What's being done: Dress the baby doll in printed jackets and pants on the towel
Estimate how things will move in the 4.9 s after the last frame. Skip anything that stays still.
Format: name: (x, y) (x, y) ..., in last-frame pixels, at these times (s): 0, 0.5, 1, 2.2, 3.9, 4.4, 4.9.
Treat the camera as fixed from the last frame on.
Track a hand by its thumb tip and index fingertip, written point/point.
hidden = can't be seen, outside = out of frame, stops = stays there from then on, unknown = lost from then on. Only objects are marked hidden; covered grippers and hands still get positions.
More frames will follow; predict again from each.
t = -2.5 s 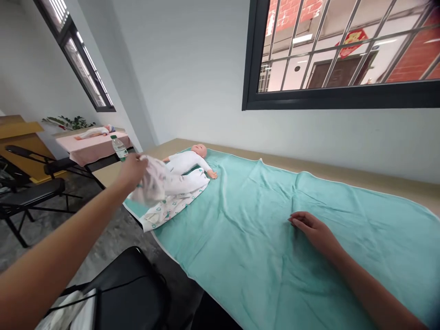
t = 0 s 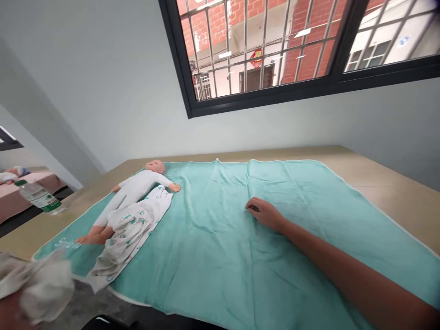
white printed baby jacket: hidden (253, 195) (256, 200) (235, 211) hidden (223, 209) (221, 206)
white printed baby pants: hidden hidden hidden hidden (270, 195) (326, 203) (336, 202)
right hand: (251, 209)/(247, 210) (298, 208)/(293, 197) (347, 197)/(349, 193) (259, 196)/(261, 199) (268, 199)/(263, 192) (326, 202)/(333, 197) (248, 206)/(254, 209)

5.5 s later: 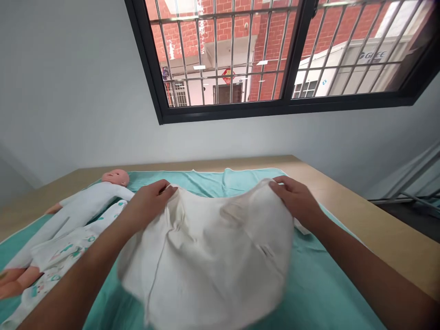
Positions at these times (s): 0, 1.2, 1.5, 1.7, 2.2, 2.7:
white printed baby jacket: (210, 257) (222, 213) (216, 232) (216, 233) (218, 227) (217, 209)
left hand: (174, 184)/(167, 197) (182, 189)/(178, 195) (186, 216)/(182, 221) (188, 212)/(185, 217) (186, 197)/(187, 203) (181, 206)/(176, 202)
right hand: (270, 182)/(268, 187) (271, 191)/(268, 197) (252, 214)/(253, 213) (239, 216)/(242, 210) (246, 194)/(248, 198) (249, 194)/(247, 196)

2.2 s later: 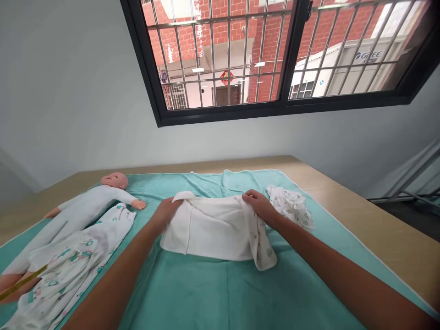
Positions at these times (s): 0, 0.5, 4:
white printed baby jacket: (216, 228) (215, 210) (192, 219)
baby doll: (84, 210) (84, 210) (222, 206)
left hand: (184, 199)/(185, 205) (179, 208)/(174, 204) (203, 258)/(199, 254)
right hand: (244, 195)/(246, 200) (247, 195)/(245, 197) (226, 179)/(233, 179)

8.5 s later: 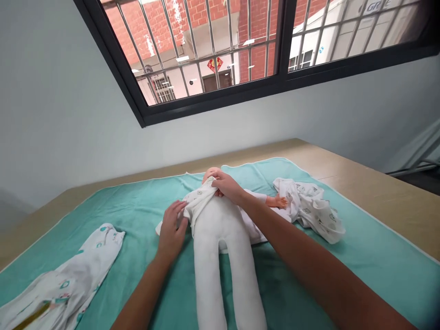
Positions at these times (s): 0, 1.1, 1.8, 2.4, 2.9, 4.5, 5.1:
white printed baby jacket: (197, 203) (216, 221) (235, 217) (240, 207) (239, 212) (220, 221) (211, 218)
baby doll: (220, 225) (220, 225) (222, 233) (214, 232) (218, 233) (225, 240) (225, 240)
left hand: (185, 217)/(188, 204) (219, 231)/(218, 243) (249, 190)/(249, 185) (230, 191)/(232, 191) (244, 195)/(243, 194) unknown
right hand: (214, 186)/(210, 182) (248, 188)/(248, 191) (268, 199)/(267, 200) (276, 179)/(279, 183) (269, 177)/(268, 180) (241, 201)/(242, 206) (232, 232)/(216, 217)

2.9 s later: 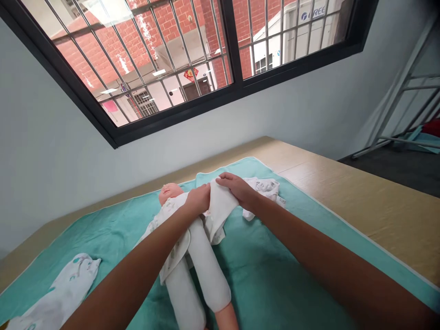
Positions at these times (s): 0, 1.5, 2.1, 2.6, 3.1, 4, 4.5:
white printed baby jacket: (210, 215) (187, 228) (183, 226) (185, 229) (192, 221) stops
white printed baby pants: (265, 192) (265, 192) (265, 192) (265, 192) (265, 192) (264, 206) (165, 245)
right hand: (217, 181)/(220, 183) (195, 208)/(196, 212) (189, 238)/(174, 226) (188, 248)/(176, 253) (275, 211)/(278, 202) (257, 192)/(264, 192) (126, 209)/(134, 195)

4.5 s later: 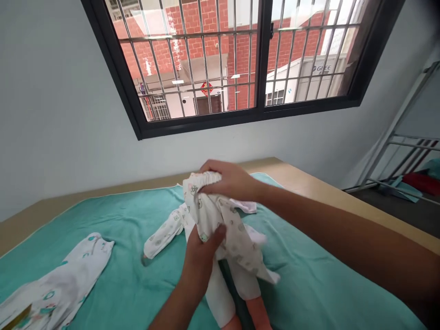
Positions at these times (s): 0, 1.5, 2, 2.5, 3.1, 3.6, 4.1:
white printed baby pants: (223, 225) hidden hidden (215, 301) (220, 250) (226, 233) (228, 235)

